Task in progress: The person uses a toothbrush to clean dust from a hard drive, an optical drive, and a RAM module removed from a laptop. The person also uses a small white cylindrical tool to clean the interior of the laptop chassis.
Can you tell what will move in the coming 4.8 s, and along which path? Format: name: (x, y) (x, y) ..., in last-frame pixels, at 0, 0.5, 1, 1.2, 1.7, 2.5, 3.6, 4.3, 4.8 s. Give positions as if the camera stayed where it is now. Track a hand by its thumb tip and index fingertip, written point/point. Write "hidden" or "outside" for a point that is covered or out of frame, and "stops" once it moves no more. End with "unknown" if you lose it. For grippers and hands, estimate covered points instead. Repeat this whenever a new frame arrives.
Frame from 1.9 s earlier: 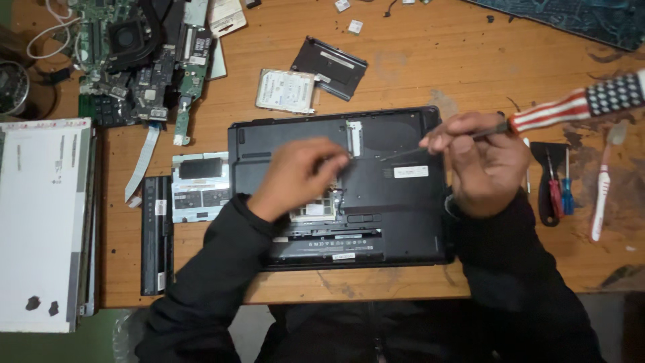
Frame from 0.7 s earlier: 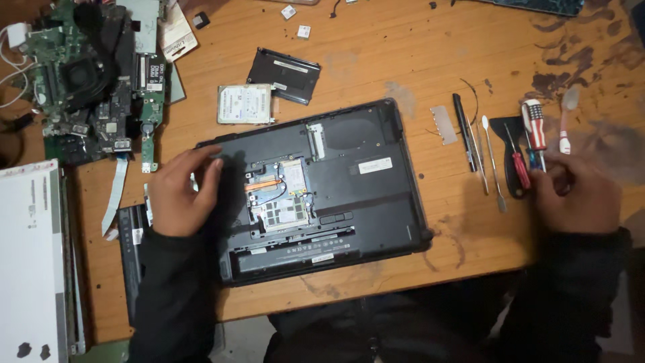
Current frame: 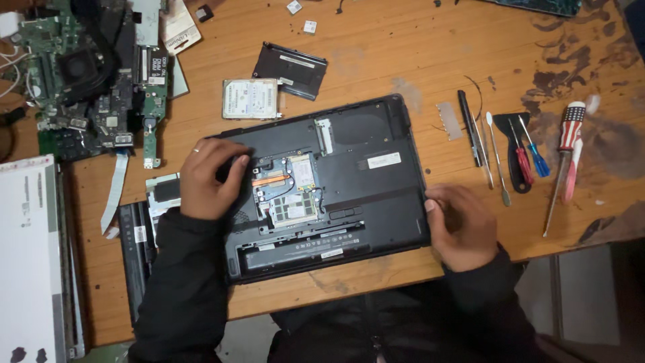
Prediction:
silver optical drive: hidden hidden hidden hidden hidden (425, 177) (473, 158) (311, 142) (324, 172)
left hand: (243, 157)/(242, 149) (204, 155)/(213, 151) (223, 155)/(226, 154) (227, 155)/(228, 152) (232, 157)/(232, 152) (237, 159)/(235, 152) (234, 149)/(230, 150) (274, 159)/(298, 145) (282, 179)/(293, 149)
right hand: (431, 203)/(432, 192) (434, 199)/(434, 184) (428, 196)/(432, 163) (428, 181)/(423, 154) (427, 168)/(426, 154) (420, 170)/(433, 144) (500, 145)/(502, 132) (374, 160)/(367, 160) (373, 148)/(363, 120)

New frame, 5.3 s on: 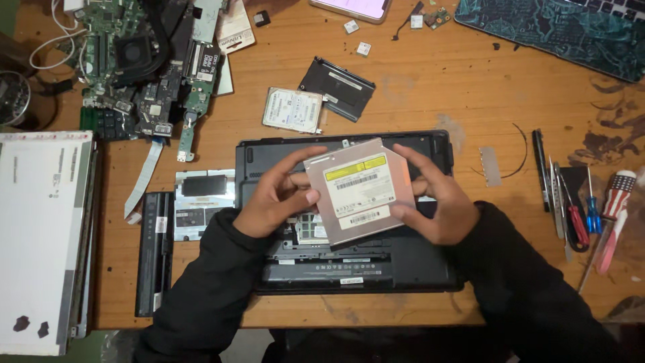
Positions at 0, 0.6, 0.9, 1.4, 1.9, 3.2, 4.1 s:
silver optical drive: (360, 192) (367, 207) (366, 207) (368, 213) (369, 216) (361, 205) (355, 209)
left hand: (315, 195)/(322, 150) (327, 205)/(336, 160) (327, 212)/(337, 164) (326, 221)/(341, 173) (328, 224)/(340, 174) (316, 192)/(319, 154) (323, 225)/(332, 163)
right hand: (396, 214)/(402, 147) (382, 200)/(394, 180) (377, 201)/(393, 188) (373, 225)/(385, 183) (392, 218)/(386, 180) (390, 214)/(381, 187) (465, 180)/(400, 153)

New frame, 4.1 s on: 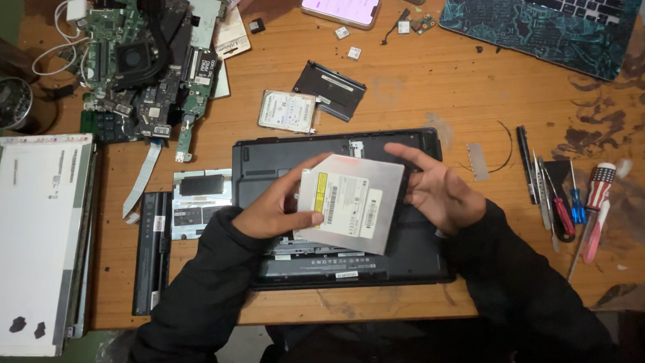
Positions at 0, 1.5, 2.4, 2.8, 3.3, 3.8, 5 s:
silver optical drive: (350, 204) (358, 203) (358, 201) (356, 199) (355, 198) (358, 209) (387, 166)
left hand: (318, 219)/(327, 160) (326, 256)/(340, 231) (327, 250)/(340, 228) (327, 249)/(339, 227) (328, 248)/(337, 228) (319, 252)/(332, 224) (317, 198)/(322, 177)
right hand: (454, 172)/(392, 150) (410, 179)/(387, 172) (412, 177)/(389, 171) (411, 177)/(402, 167) (404, 180)/(402, 160) (399, 200)/(403, 179) (412, 194)/(410, 186)

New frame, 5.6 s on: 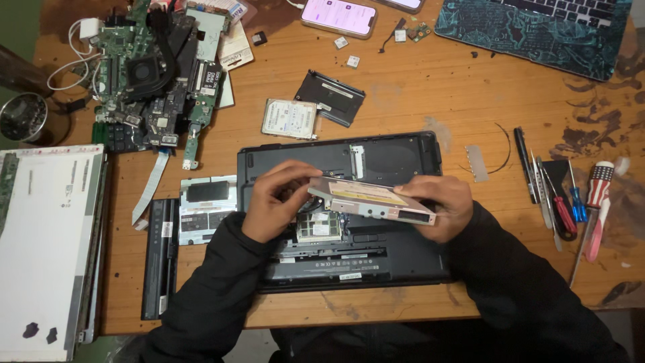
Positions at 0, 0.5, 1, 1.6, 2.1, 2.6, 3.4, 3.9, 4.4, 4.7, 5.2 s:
silver optical drive: (371, 200) (352, 219) (325, 192) (327, 192) (318, 184) (313, 176) (321, 180) stops
pink and white toothbrush: (604, 212) (604, 212) (609, 200) (614, 190) outside (383, 194) (408, 182) (414, 179) (408, 189) (404, 197) (376, 214)
left hand: (309, 189)/(319, 173) (337, 230)/(339, 198) (321, 197)/(323, 175) (324, 201)/(324, 177) (312, 190)/(318, 171) (303, 182)/(310, 164) (318, 201)/(314, 167) stops
right hand: (398, 209)/(398, 188) (393, 219)/(385, 202) (531, 143)/(540, 146) (606, 195)/(606, 202) outside/(634, 162) (395, 192)/(380, 189) (414, 184)/(402, 191) (417, 182)/(402, 180) (406, 192)/(399, 189) (403, 208)/(398, 207) (377, 213)/(379, 216)

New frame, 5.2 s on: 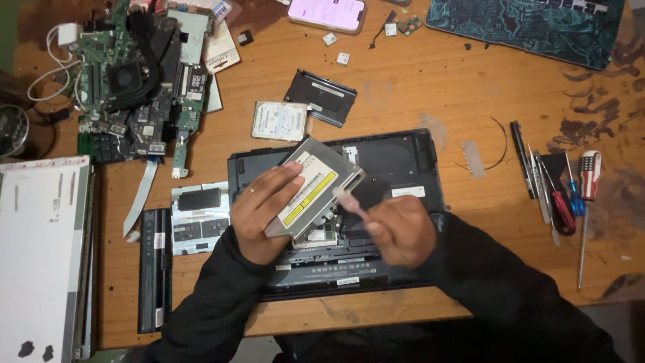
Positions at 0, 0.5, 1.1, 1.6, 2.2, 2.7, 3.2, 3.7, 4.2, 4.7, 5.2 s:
silver optical drive: (312, 188) (308, 189) (312, 190) (311, 190) (314, 191) (311, 190) (315, 197) (323, 208) (329, 221) (332, 217) (335, 219)
pink and white toothbrush: (369, 220) (375, 205) (364, 221) (364, 220) (374, 200) (376, 199) (405, 205) (407, 222) (392, 220) (395, 219) (396, 212)
left hand: (306, 204)/(301, 176) (308, 204)/(297, 177) (308, 204)/(300, 175) (308, 201)/(300, 175) (305, 207)/(303, 177) (315, 205)/(301, 175) (306, 207)/(310, 182) (306, 215)/(321, 194) (319, 230)/(329, 209) (323, 237)/(329, 214) (322, 242)/(322, 224)
right hand: (370, 218)/(372, 220) (372, 212)/(373, 218) (373, 216)/(368, 217) (368, 219)/(372, 222) (369, 207)/(373, 213) (377, 205)/(378, 213) (409, 215)/(399, 215) (397, 241)/(401, 226) (388, 241)/(391, 231) (392, 235)/(391, 230) (394, 227)/(389, 219)

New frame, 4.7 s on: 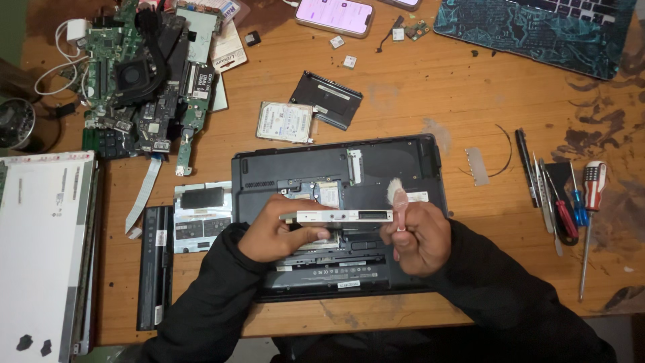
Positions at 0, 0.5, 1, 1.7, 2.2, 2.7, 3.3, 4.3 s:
silver optical drive: (338, 217) (341, 219) (339, 221) (329, 206) (322, 190) (317, 189) (316, 188) (316, 182)
pink and white toothbrush: (400, 220) (401, 214) (400, 212) (392, 217) (394, 208) (385, 201) (379, 201) (377, 212)
left hand: (328, 236)/(334, 214) (327, 240)/(327, 223) (327, 244)/(326, 226) (317, 223)/(326, 195) (318, 211)/(316, 179) (314, 205)/(313, 178) (306, 204)/(309, 176) (302, 199)/(307, 172)
right hand: (397, 236)/(396, 230) (399, 228)/(394, 220) (398, 225)/(394, 220) (392, 230)/(387, 222) (399, 217)/(393, 222) (384, 208)/(385, 214) (380, 207)/(381, 216) (380, 217)/(380, 223)

